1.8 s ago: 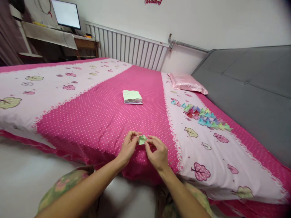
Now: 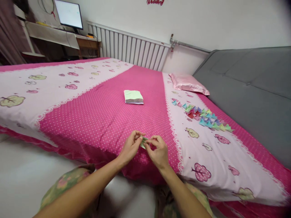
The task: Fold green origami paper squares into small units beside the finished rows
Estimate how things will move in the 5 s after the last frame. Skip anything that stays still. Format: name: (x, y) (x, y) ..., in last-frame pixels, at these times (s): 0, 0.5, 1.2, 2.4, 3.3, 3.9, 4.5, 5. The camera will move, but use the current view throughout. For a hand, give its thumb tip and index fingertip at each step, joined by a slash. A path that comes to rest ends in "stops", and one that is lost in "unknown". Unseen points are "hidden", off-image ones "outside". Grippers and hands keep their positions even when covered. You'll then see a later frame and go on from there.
left hand: (142, 137)/(143, 136) (143, 140)/(147, 139) (144, 141)/(146, 141) (142, 141)/(145, 140) (143, 138)/(144, 136) (143, 140)/(144, 139) (144, 145)/(146, 143) (143, 144)/(145, 140)

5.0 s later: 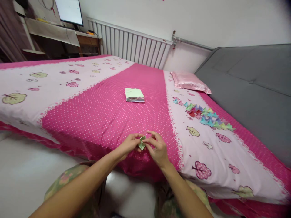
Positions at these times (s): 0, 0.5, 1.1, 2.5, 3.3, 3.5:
small green origami boat: (142, 143) (142, 143) (141, 141) (145, 139) (142, 137) (141, 136)
left hand: (144, 142)/(146, 138) (143, 140)/(145, 137) (144, 138)/(144, 137) (148, 142)/(151, 139) (142, 136)/(144, 134) (141, 133)/(144, 134)
right hand: (146, 142)/(143, 141) (146, 143)/(142, 140) (145, 142)/(141, 139) (147, 141)/(146, 140) (147, 142)/(147, 135) (147, 143)/(146, 136)

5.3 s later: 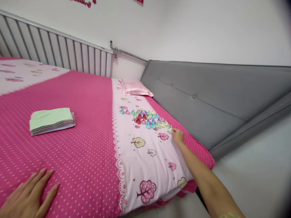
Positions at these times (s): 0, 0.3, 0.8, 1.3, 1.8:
right hand: (172, 130)/(173, 130) (173, 129)/(175, 129) (175, 129)/(176, 125) (138, 123)/(142, 117) (93, 121)/(100, 115)

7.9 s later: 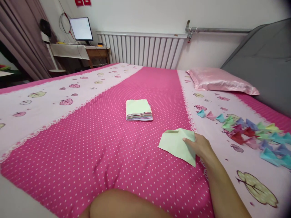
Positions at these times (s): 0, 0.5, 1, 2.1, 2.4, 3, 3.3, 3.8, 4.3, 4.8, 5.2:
pale green paper square: (178, 145) (178, 145) (183, 148) (180, 127) (177, 122) (171, 126) (170, 127) (170, 129) (173, 131) (171, 130) (170, 127)
right hand: (185, 138)/(185, 137) (184, 139)/(185, 138) (187, 135)/(184, 134) (196, 126)/(192, 122) (195, 132)/(188, 130) (175, 127)/(175, 117) (170, 131)/(169, 123) (165, 135)/(165, 126) (157, 145)/(152, 139) (171, 149)/(161, 147) (166, 131)/(165, 122)

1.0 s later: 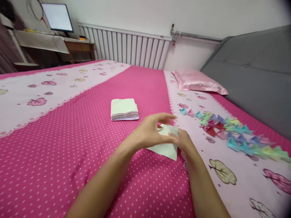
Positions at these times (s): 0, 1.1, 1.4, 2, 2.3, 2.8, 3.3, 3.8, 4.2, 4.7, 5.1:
pale green paper square: (166, 145) (162, 125) (160, 121) (156, 125) (155, 126) (154, 128) (157, 130) (156, 129) (155, 126) (154, 128) (153, 129)
left hand: (179, 146)/(178, 122) (156, 116)/(156, 116) (146, 127)/(151, 129) (158, 134)/(161, 126) (152, 136)/(152, 125) (139, 133)/(142, 137) (157, 126)/(158, 120) (154, 130)/(154, 122) (153, 133)/(154, 123) (154, 131)/(152, 122) (148, 128)/(144, 119)
right hand: (169, 133)/(167, 132) (176, 124)/(173, 120) (177, 129)/(171, 128) (158, 126)/(159, 116) (154, 130)/(154, 122) (151, 135)/(150, 126) (142, 145)/(138, 139) (154, 147)/(145, 146) (150, 131)/(150, 121) (153, 129)/(155, 122) (161, 129)/(164, 122)

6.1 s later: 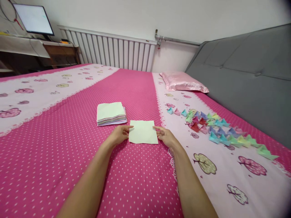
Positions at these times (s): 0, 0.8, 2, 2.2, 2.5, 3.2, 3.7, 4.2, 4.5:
pale green paper square: (143, 132) (144, 128) (142, 119) (139, 121) (139, 123) (141, 128) (141, 130) (146, 124) (144, 116)
left hand: (131, 138)/(136, 128) (135, 132)/(137, 127) (135, 120)/(130, 113) (132, 117)/(131, 115) (128, 116)/(129, 117) (130, 117)/(133, 120) (130, 117)/(132, 121) (122, 117)/(123, 120) (136, 119)/(143, 124)
right hand: (158, 138)/(152, 127) (154, 132)/(152, 128) (150, 124)/(155, 118) (146, 126)/(149, 120) (146, 128)/(146, 123) (150, 126)/(151, 125) (150, 126)/(151, 126) (157, 123)/(158, 123) (153, 125)/(152, 124)

